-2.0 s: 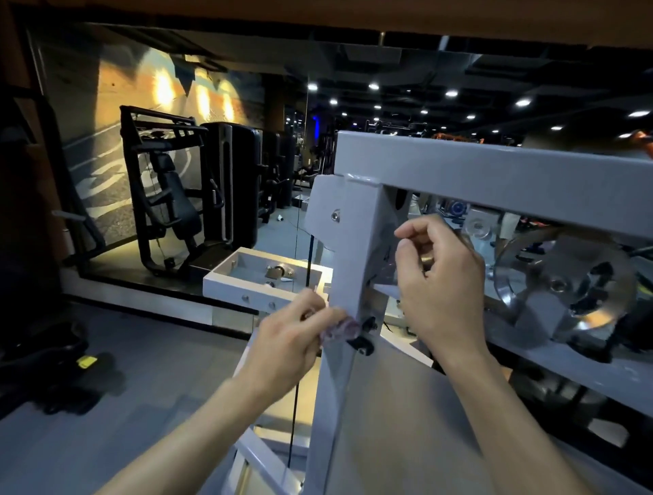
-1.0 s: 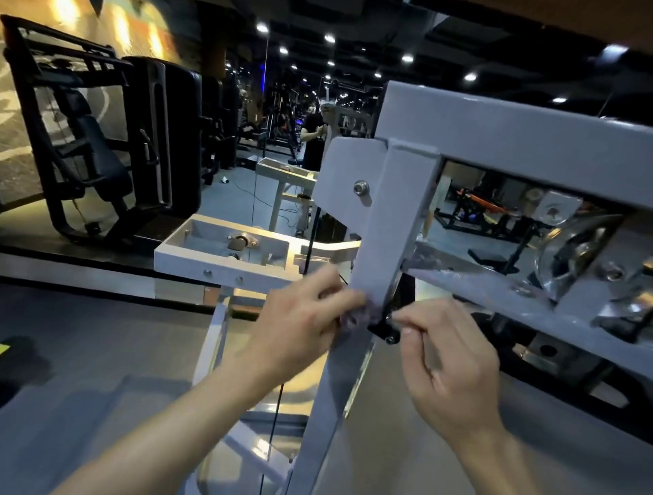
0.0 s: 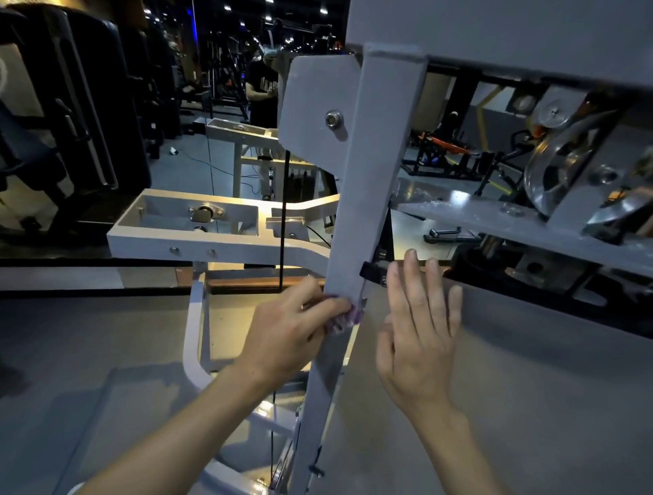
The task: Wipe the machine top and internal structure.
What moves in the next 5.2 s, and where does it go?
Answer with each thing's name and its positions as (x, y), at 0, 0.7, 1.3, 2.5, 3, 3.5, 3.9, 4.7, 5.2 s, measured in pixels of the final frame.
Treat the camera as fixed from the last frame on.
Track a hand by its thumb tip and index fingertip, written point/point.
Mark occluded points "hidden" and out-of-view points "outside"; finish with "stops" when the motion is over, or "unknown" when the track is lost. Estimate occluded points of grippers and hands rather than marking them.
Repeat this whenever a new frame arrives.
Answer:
small purple cloth: (343, 317) (341, 339) (334, 350) (348, 282) (350, 281) (334, 366) (324, 388) (324, 382) (314, 418)
left hand: (334, 317)/(343, 301) (332, 340)/(343, 322) (322, 353)/(333, 335) (333, 278)/(347, 260) (333, 281)/(347, 262) (319, 364)/(327, 349) (311, 392)/(315, 383) (305, 383)/(314, 376) (301, 423)/(310, 411)
right hand: (401, 316)/(403, 261) (404, 319)/(405, 261) (399, 320)/(403, 264) (395, 317)/(404, 264) (393, 318)/(403, 263) (390, 319)/(404, 264) (391, 319)/(403, 264) (387, 330)/(405, 270) (369, 441)/(349, 375)

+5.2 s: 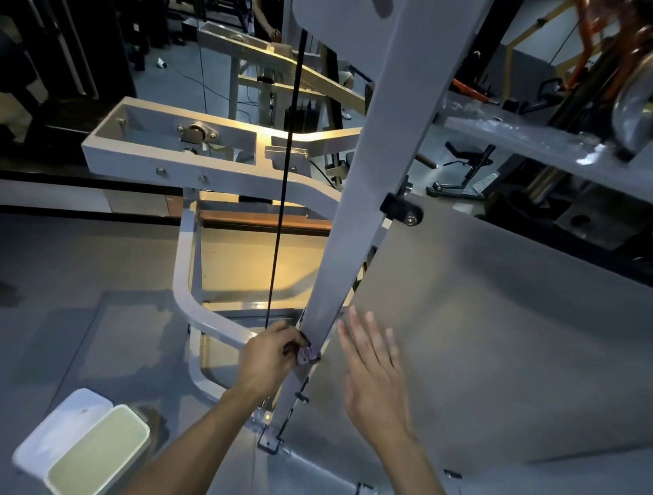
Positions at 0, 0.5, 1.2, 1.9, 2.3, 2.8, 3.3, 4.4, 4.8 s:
small purple cloth: (306, 354) (307, 367) (260, 351) (250, 352) (279, 339) (286, 339) (285, 341) (260, 354) (288, 338)
left hand: (293, 357)/(303, 348) (302, 369)/(301, 364) (264, 351)/(255, 354) (248, 347)/(245, 347) (276, 337)/(272, 341) (286, 327)/(285, 343) (289, 333)/(283, 348) (261, 344)/(263, 346) (282, 338)/(284, 352)
right hand: (360, 380)/(347, 317) (354, 397)/(336, 334) (346, 397)/(326, 363) (320, 385)/(306, 364) (323, 366)/(313, 354) (330, 360)/(319, 346) (336, 359)/(325, 348) (334, 359)/(317, 347) (329, 351)/(314, 343)

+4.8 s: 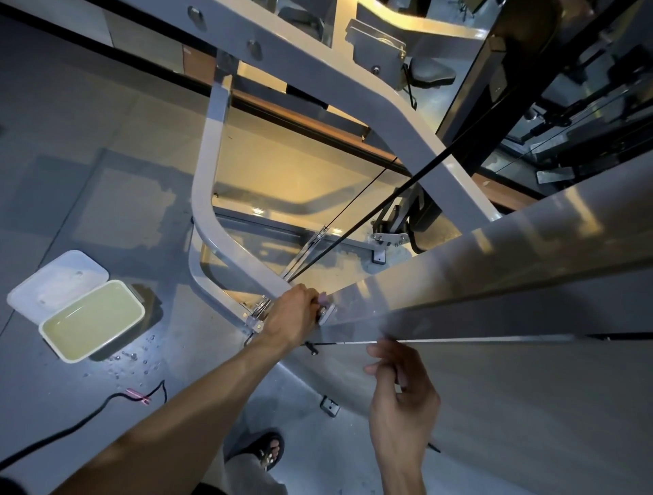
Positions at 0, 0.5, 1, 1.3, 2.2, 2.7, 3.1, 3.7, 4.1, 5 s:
small purple cloth: (322, 303) (321, 302) (332, 305) (333, 310) (343, 310) (374, 304) (384, 300) (459, 274) (520, 253) outside
left hand: (315, 301)/(315, 317) (314, 307)/(312, 319) (336, 296)/(327, 310) (332, 297)/(333, 307) (346, 295)/(343, 307) (378, 282)/(376, 295) (388, 280)/(382, 292) (472, 250)/(462, 266) (541, 216)/(514, 238) outside
right hand: (391, 368)/(375, 353) (390, 368)/(374, 351) (388, 367)/(375, 348) (385, 366)/(373, 346) (398, 365)/(388, 344) (411, 362)/(400, 346) (424, 362)/(414, 350) (451, 342)/(449, 340) outside unknown

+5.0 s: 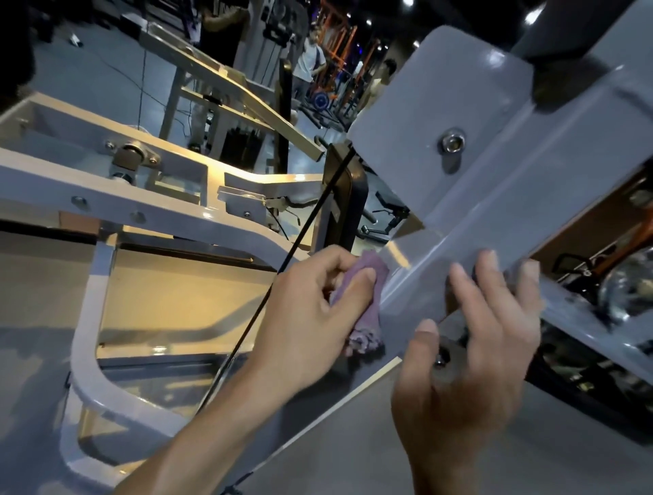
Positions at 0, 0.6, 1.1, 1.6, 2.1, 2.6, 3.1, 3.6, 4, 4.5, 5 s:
small purple cloth: (365, 302) (347, 311) (354, 304) (365, 272) (397, 243) (443, 237) (457, 219) (519, 148) (532, 134) (398, 111) (418, 178)
left hand: (366, 274)/(369, 292) (353, 284)/(358, 301) (361, 276)/(362, 290) (367, 252)/(368, 268) (399, 222)/(412, 224) (441, 206)/(460, 193) (466, 188)/(468, 203) (529, 105)/(517, 138) (546, 67)/(545, 100) (395, 66)/(428, 65) (409, 186)/(415, 158)
right hand: (431, 325)/(456, 272) (437, 305)/(460, 253) (436, 305)/(457, 253) (436, 305)/(462, 250) (436, 305)/(457, 252) (437, 305)/(460, 258) (444, 307)/(456, 263) (445, 307)/(455, 270) (441, 317)/(447, 273) (447, 307)/(450, 267) (442, 312)/(444, 269)

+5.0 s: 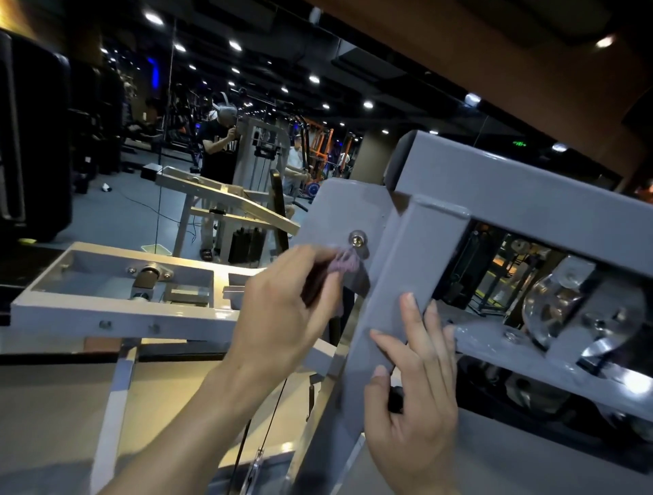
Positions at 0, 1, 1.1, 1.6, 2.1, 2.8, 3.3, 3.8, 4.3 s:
small purple cloth: (340, 265) (327, 228) (342, 237) (382, 219) (348, 310) (346, 322) (345, 307) (343, 323) (336, 335)
left hand: (334, 272)/(334, 253) (321, 235)/(321, 210) (332, 243)/(329, 220) (374, 228)/(373, 215) (346, 318)/(351, 305) (338, 297)/(344, 316) (340, 287)/(339, 314) (337, 298)/(346, 314) (326, 327)/(341, 337)

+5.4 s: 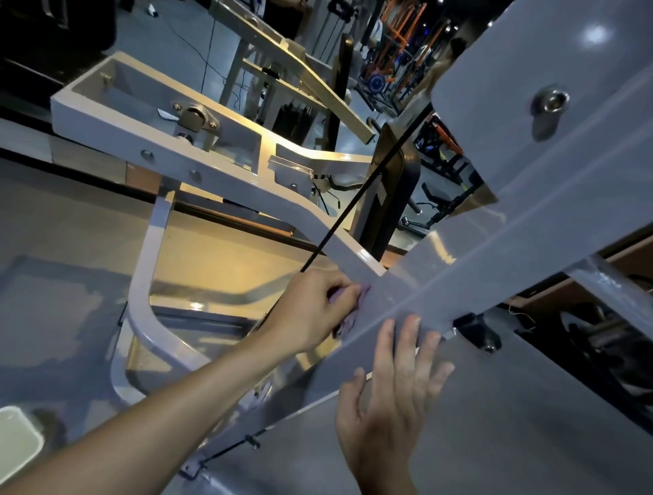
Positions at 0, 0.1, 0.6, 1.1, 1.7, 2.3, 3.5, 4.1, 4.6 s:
small purple cloth: (353, 307) (340, 314) (329, 320) (320, 333) (322, 330) (346, 315) (289, 352) (267, 368) (276, 357)
left hand: (362, 283)/(355, 304) (348, 292)/(340, 314) (336, 298)/(321, 327) (328, 313)/(309, 340) (320, 315)/(320, 334) (347, 291)/(347, 314) (289, 346)/(294, 358) (260, 366)/(261, 375) (278, 354)/(272, 360)
right hand: (367, 369)/(394, 319) (365, 371)/(390, 322) (361, 372)/(386, 323) (359, 371)/(385, 323) (355, 371)/(384, 326) (347, 367)/(375, 327) (336, 380)/(359, 334) (335, 380)/(353, 339) (337, 381)/(356, 340)

